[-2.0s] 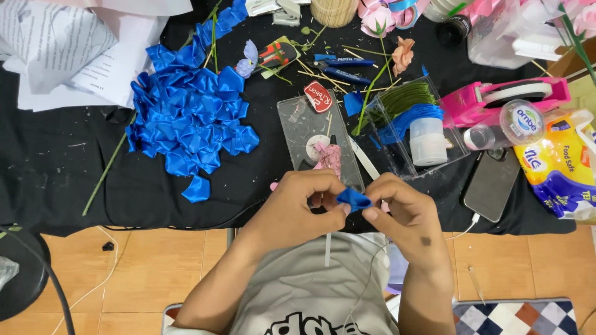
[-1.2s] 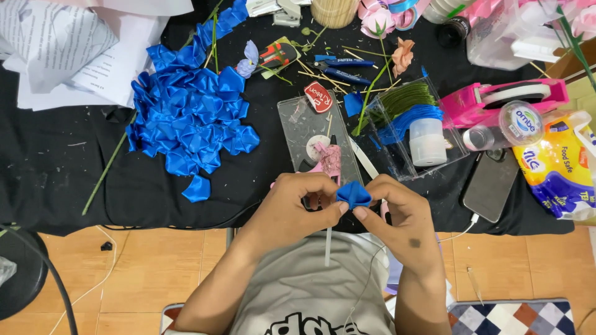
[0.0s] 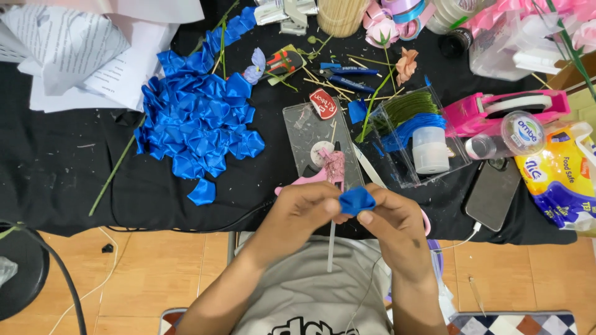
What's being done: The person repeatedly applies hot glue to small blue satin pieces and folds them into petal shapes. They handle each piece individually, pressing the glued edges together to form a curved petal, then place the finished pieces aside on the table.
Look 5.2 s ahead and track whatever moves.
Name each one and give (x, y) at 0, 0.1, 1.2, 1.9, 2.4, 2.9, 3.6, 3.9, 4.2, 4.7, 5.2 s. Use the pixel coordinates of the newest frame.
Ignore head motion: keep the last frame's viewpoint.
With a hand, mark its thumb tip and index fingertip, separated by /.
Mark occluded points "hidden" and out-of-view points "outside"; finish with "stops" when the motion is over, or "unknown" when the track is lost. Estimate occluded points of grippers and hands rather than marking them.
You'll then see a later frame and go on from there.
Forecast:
pink hot glue gun: (332, 173) (332, 173) (332, 173) (332, 173) (290, 160) (302, 185) (301, 184) (301, 185) (298, 189) (304, 190) (309, 198)
blue satin ribbon piece: hidden hidden (420, 126) (369, 167) (371, 171) (367, 168) (362, 172) (361, 173) (368, 169) (365, 169) (368, 165)
left hand: (338, 201)/(347, 209) (321, 198)/(343, 197) (293, 199)/(311, 177) (294, 190)/(313, 173) (285, 183)/(290, 157) (298, 200)/(294, 168) (299, 196)/(297, 167) (300, 196)/(298, 166) (298, 200)/(294, 170) (302, 200)/(299, 168) (304, 205)/(298, 180)
right hand: (361, 212)/(356, 210) (361, 213)/(359, 212) (438, 121)/(431, 117) (368, 175)/(365, 168) (378, 175)/(362, 171) (361, 180)/(361, 151) (355, 183)/(356, 154) (354, 183)/(355, 156) (357, 183)/(362, 154) stops

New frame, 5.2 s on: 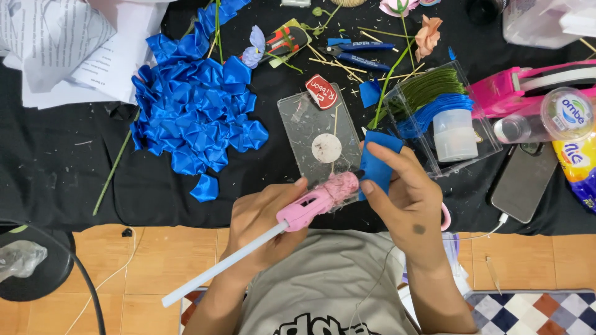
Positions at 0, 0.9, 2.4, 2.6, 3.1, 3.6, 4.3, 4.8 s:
pink hot glue gun: (311, 205) (309, 199) (329, 162) stops
blue satin ribbon piece: (378, 164) (379, 168) (384, 169) (383, 171) (377, 173) (373, 172) (372, 175) (368, 175)
left hand: (307, 211)/(299, 184) (300, 204)/(298, 179) (357, 201)/(355, 195) (358, 197)/(353, 198) (359, 200)/(350, 196) (354, 200)/(343, 199) (352, 206)/(351, 202) (348, 198)/(312, 186)
right hand: (365, 183)/(372, 148) (366, 186)/(373, 152) (385, 203)/(388, 161) (371, 205)/(385, 164) (369, 197)/(377, 168) (367, 198)/(371, 165) (363, 199)/(370, 167) (360, 200)/(364, 170)

